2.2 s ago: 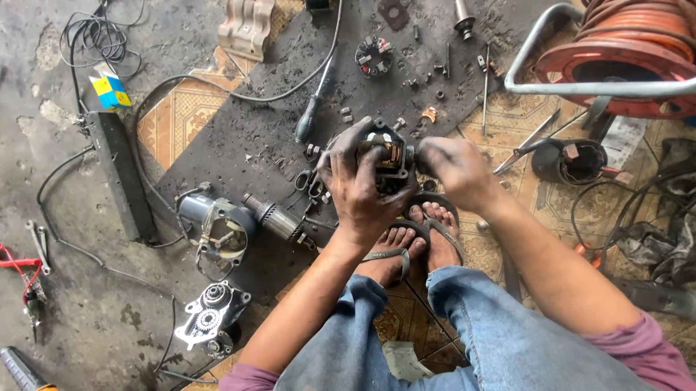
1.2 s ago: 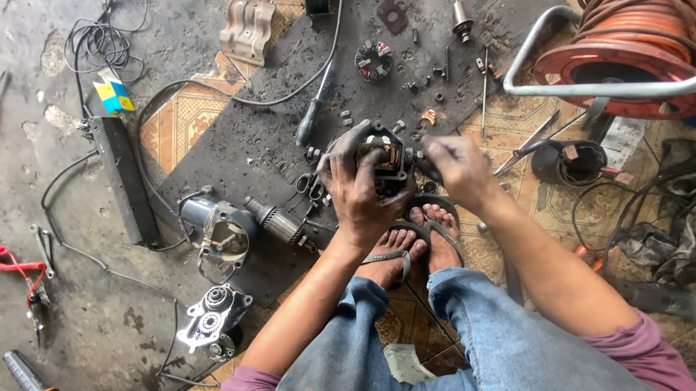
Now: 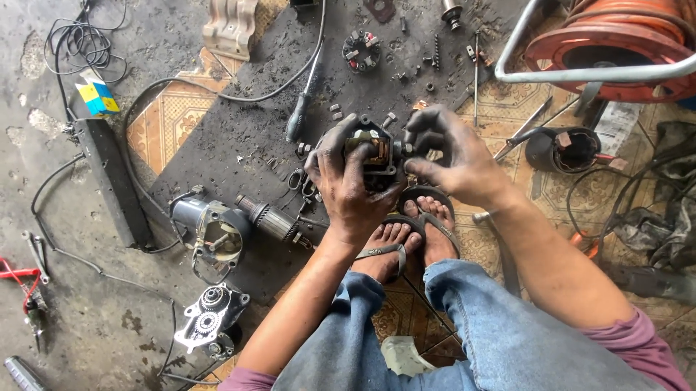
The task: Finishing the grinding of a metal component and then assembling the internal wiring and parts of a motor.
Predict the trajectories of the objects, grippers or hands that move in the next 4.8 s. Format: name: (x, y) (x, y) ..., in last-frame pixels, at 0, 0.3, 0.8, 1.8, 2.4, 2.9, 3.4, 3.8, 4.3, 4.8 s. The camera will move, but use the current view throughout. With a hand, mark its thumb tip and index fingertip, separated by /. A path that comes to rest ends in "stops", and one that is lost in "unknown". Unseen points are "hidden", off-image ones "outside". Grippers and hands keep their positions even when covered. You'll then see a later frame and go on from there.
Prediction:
small hex nut: (409, 148) (408, 148) (408, 150) (409, 149) (409, 149) (411, 149) (413, 148) (411, 148) (416, 151) (424, 149)
right hand: (408, 163)/(410, 130) (411, 156)/(404, 144) (413, 160)/(401, 144) (410, 153)/(402, 139) (411, 148)/(406, 157) (411, 153)/(405, 150) (406, 163)/(406, 133) (410, 156)/(402, 144) (412, 158)/(405, 147) (415, 157)/(419, 138)

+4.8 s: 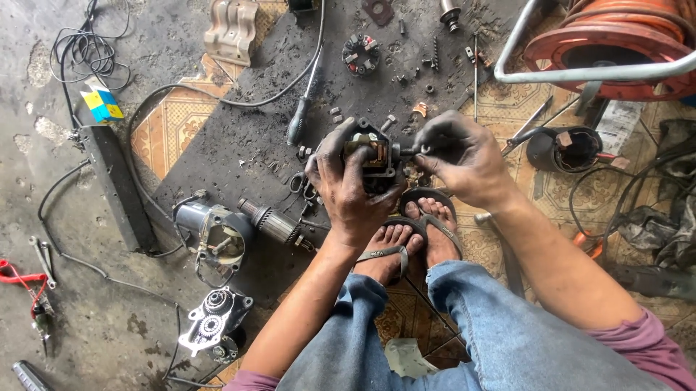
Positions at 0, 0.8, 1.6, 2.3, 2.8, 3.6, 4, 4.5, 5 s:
small hex nut: (424, 150) hidden (417, 152) hidden hidden hidden hidden (409, 154) (404, 148)
right hand: (415, 159)/(419, 140) (451, 162)/(454, 152) (405, 155)/(411, 144) (420, 145)/(414, 164) (431, 146)/(422, 165) (410, 134)/(415, 162) (408, 138)/(410, 169) (413, 146)/(410, 154) (413, 137)/(414, 160)

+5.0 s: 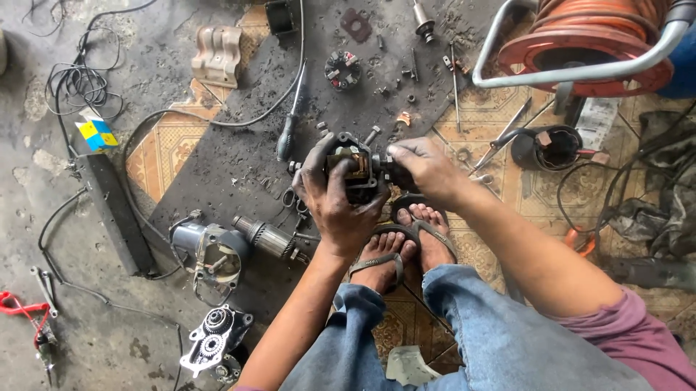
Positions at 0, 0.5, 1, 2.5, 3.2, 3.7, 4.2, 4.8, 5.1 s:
left hand: (381, 172)/(357, 166) (380, 172)/(355, 167) (377, 171)/(352, 168) (378, 174)/(356, 169) (378, 175)/(355, 168) (382, 172)/(353, 163) (395, 179)/(355, 161) (389, 178)/(353, 162) (384, 177)/(352, 158)
right hand: (396, 149)/(399, 171) (383, 156)/(386, 167) (380, 154)/(379, 169) (387, 163)/(391, 175) (394, 169)/(387, 150) (393, 172)/(385, 149) (392, 157)/(407, 172) (388, 168)/(386, 155) (392, 170)/(387, 151)

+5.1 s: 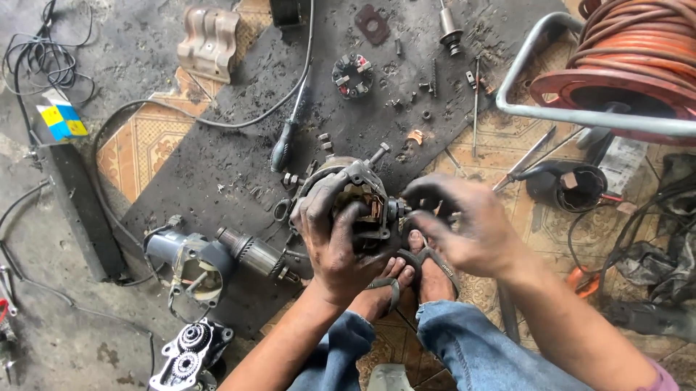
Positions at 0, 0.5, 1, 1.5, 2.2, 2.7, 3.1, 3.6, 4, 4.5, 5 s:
starter motor housing with copper contacts: (353, 206) (353, 206) (353, 206) (354, 210) (349, 213) (368, 230) (375, 227) (376, 218) (380, 222) (374, 230) (378, 233)
large combination wrench: (486, 233) (486, 233) (486, 233) (486, 233) (486, 233) (453, 180) (454, 197) (512, 173) (483, 177) (432, 229) (392, 279)
left hand: (400, 224)/(365, 203) (402, 228)/(364, 206) (391, 210)/(364, 209) (391, 210)/(365, 206) (390, 220)/(359, 211) (396, 253)/(379, 235) (396, 256)/(385, 235) (390, 250)/(385, 226) (390, 254)/(387, 228) (394, 258)/(386, 236) (393, 263)/(385, 241)
right hand: (410, 217)/(406, 195) (403, 208)/(405, 205) (397, 212)/(399, 208) (399, 209)/(406, 220) (500, 227)/(505, 200) (440, 189)/(435, 186) (452, 209)/(442, 199) (463, 207)/(462, 207) (455, 197)/(444, 203) (410, 222)/(404, 222) (406, 253)/(396, 262)

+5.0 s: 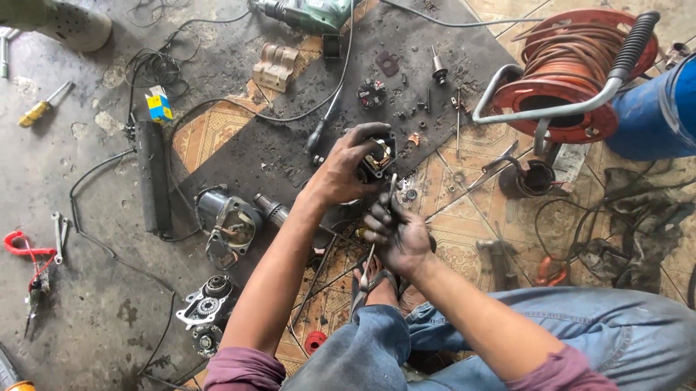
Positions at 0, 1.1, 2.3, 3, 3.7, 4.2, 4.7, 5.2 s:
large combination wrench: (382, 223) (433, 162) (404, 183) (424, 179) (449, 167) (445, 145) (453, 144) (429, 158)
right hand: (394, 196)/(386, 200) (410, 171)/(410, 168) (391, 171)/(395, 164) (413, 191)/(414, 170) (451, 174)/(446, 168) (437, 140)/(441, 150) (438, 151)/(431, 148) (415, 167)/(410, 164)

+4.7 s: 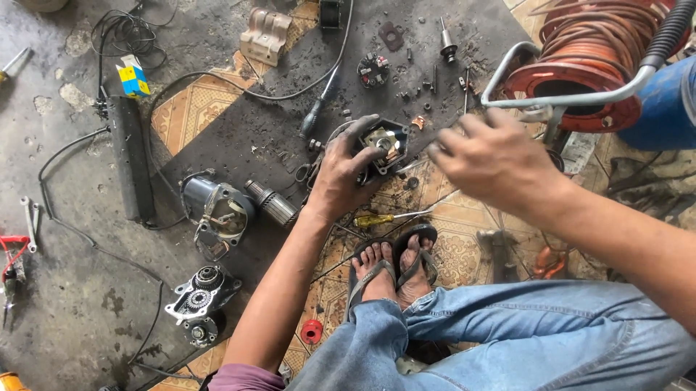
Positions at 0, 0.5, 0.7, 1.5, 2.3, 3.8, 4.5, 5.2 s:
large combination wrench: (473, 139) (441, 149) (422, 173) (453, 144) (460, 162) (477, 146) (439, 158) (476, 154)
right hand: (455, 146)/(448, 143) (424, 158)/(419, 155) (407, 174)/(403, 169) (435, 149)/(438, 154) (453, 160)/(446, 163) (461, 146)/(460, 153) (421, 165)/(434, 171) (461, 158)/(464, 155)

